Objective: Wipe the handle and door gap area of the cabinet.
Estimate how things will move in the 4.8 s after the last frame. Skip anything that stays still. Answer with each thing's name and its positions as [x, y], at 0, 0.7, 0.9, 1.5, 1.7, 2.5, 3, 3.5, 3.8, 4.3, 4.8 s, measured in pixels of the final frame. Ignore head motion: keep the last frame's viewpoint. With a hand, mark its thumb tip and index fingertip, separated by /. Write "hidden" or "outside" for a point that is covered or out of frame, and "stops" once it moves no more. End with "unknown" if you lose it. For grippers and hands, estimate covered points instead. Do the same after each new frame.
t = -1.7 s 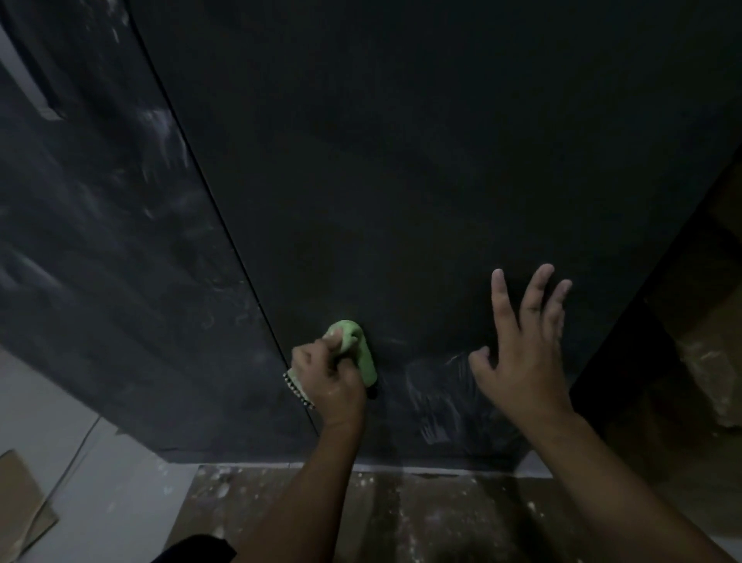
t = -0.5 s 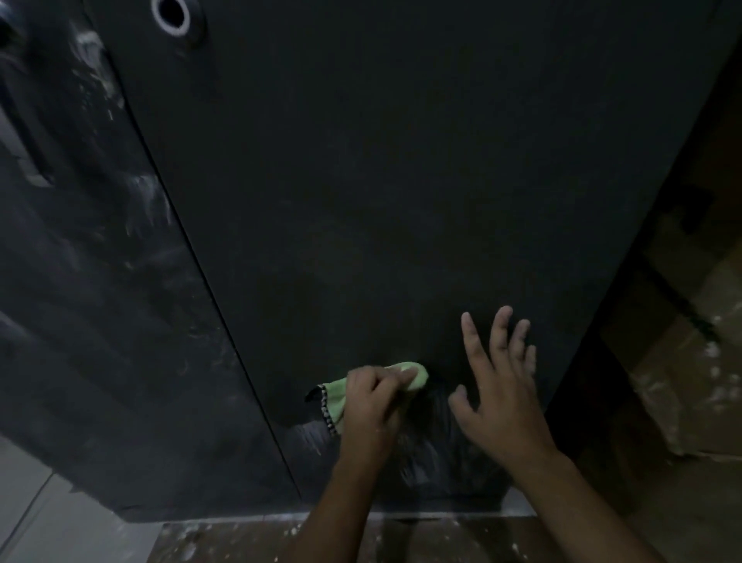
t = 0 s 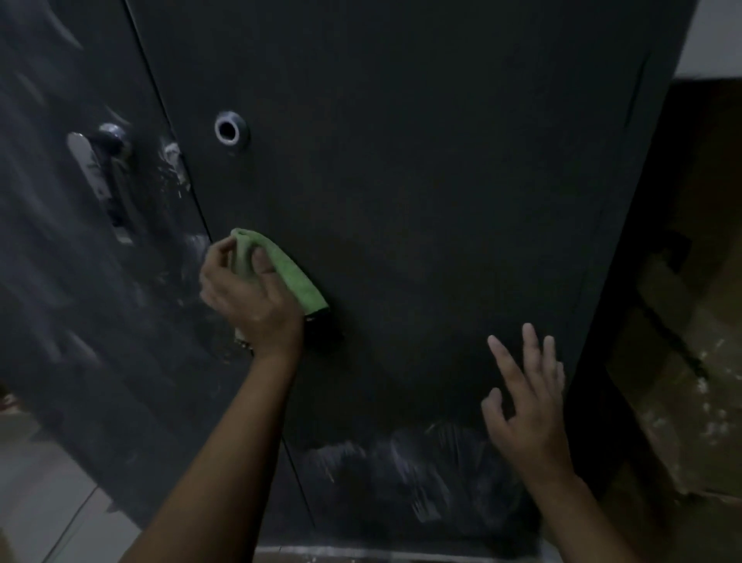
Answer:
green cleaning cloth: [274, 279] [423, 353] [433, 382] [507, 362] [516, 392] [461, 467] [447, 441] [389, 454] [390, 456] [493, 472] [454, 457]
left hand: [254, 250]/[233, 246] [468, 356]/[471, 330] [485, 399]/[499, 384] [561, 364]/[562, 349] [572, 406]/[582, 391] [463, 455]/[449, 433] [384, 447]/[373, 397] [372, 456]/[370, 410] [359, 450]/[361, 409] [387, 465]/[388, 399] [438, 458]/[439, 409]
right hand: [496, 390]/[495, 332] [521, 375]/[586, 334] [523, 375]/[586, 331] [583, 386]/[581, 337] [590, 382]/[584, 342] [436, 513]/[442, 421] [446, 447]/[452, 414] [386, 454]/[381, 453] [387, 446]/[394, 429] [509, 459]/[533, 455] [448, 455]/[457, 446]

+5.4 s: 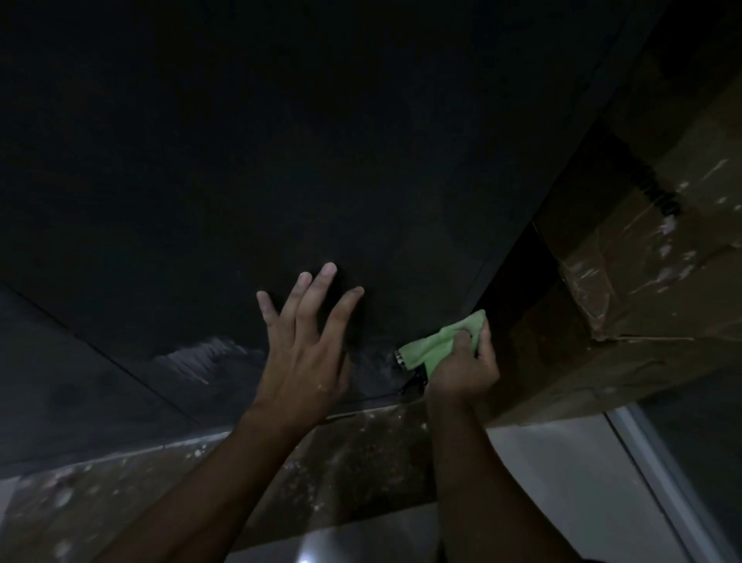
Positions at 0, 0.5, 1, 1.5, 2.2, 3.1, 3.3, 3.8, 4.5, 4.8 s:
green cleaning cloth: [443, 347] [432, 342] [389, 312] [418, 318] [359, 217] outside [159, 42] hidden hidden hidden
left hand: [333, 347]/[350, 287] [350, 340]/[355, 279] [333, 350]/[349, 282] [306, 361]/[314, 285] [140, 317]/[93, 193] [46, 294]/outside [45, 291]/outside outside outside outside
right hand: [460, 335]/[480, 322] [453, 326]/[475, 317] [378, 319]/[389, 291] [437, 299]/[467, 283] [347, 214]/[367, 155] outside [79, 71]/[3, 45] unknown

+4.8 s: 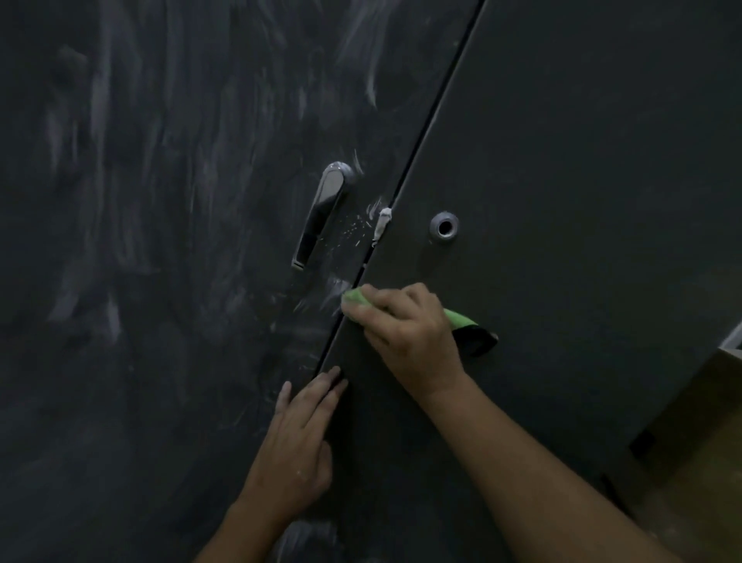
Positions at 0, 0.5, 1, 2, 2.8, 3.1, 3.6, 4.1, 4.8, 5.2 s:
green cleaning cloth: [420, 316] [418, 437] [371, 462] [348, 506] [262, 547] [275, 544] [295, 545] [317, 519] outside outside
left hand: [319, 449]/[346, 379] [289, 424]/[306, 394] [374, 472]/[374, 462] [361, 504]/[339, 480] [255, 528]/[240, 527] [271, 549]/[269, 528] [292, 555]/[301, 527] [315, 500]/[298, 487] outside/[273, 562] outside/[234, 551]
right hand: [367, 309]/[352, 297] [360, 461]/[349, 448] [375, 488]/[380, 447] [383, 542]/[389, 475] [386, 534]/[375, 485] [382, 532]/[372, 485] [382, 530]/[371, 486] [391, 534]/[378, 490] [389, 552]/[369, 509] [387, 551]/[368, 511]

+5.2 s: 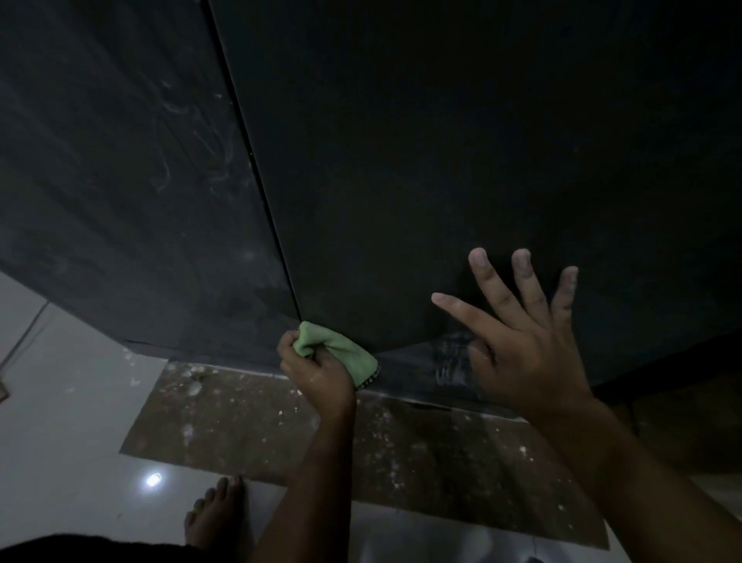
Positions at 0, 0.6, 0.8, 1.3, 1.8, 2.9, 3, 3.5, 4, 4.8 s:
green cleaning cloth: [336, 352] [435, 368] [432, 357] [515, 364] [420, 285] outside outside outside hidden hidden
left hand: [315, 347]/[299, 329] [427, 370]/[415, 342] [421, 362]/[405, 336] [530, 372]/[519, 341] [402, 295]/[383, 247] outside outside outside unknown
right hand: [478, 328]/[443, 282] [480, 330]/[445, 286] [517, 333]/[476, 293] [576, 401]/[530, 354] [671, 345]/[651, 302] outside outside outside outside outside

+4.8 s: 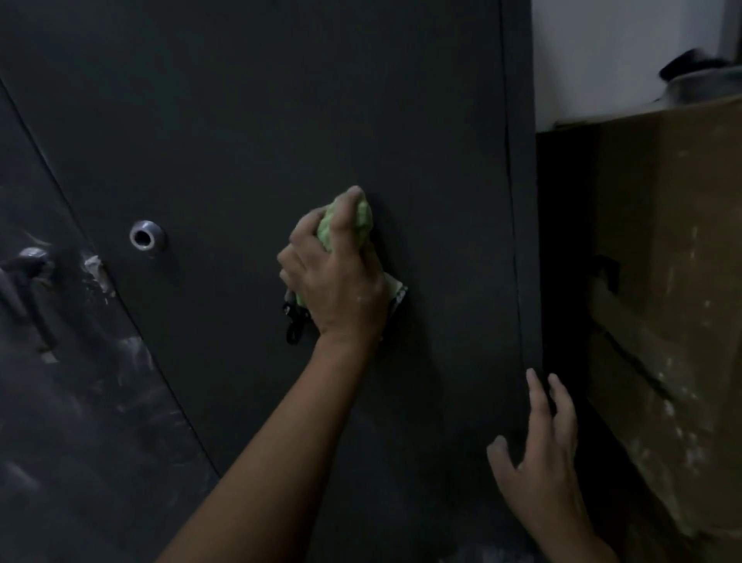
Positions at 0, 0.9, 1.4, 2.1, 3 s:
green cleaning cloth: [349, 253] [474, 431] [430, 500] [475, 552] outside
left hand: [357, 236]/[348, 188] [509, 469]/[531, 439] [451, 529]/[481, 504] outside/[515, 545] outside
right hand: [496, 444]/[529, 375] [562, 414]/[540, 375] [539, 434]/[540, 391] [519, 473]/[539, 449] [522, 478]/[547, 460]

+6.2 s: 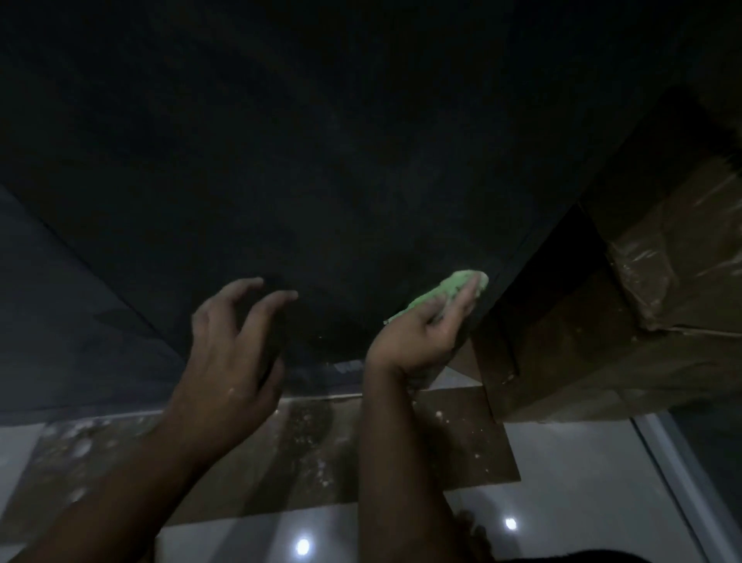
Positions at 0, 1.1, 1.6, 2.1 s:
green cleaning cloth: [444, 296] [342, 370] [304, 376] [267, 381]
left hand: [274, 364]/[286, 294] [205, 378]/[184, 336] unknown
right hand: [438, 299]/[478, 283] [341, 364]/[347, 351] unknown

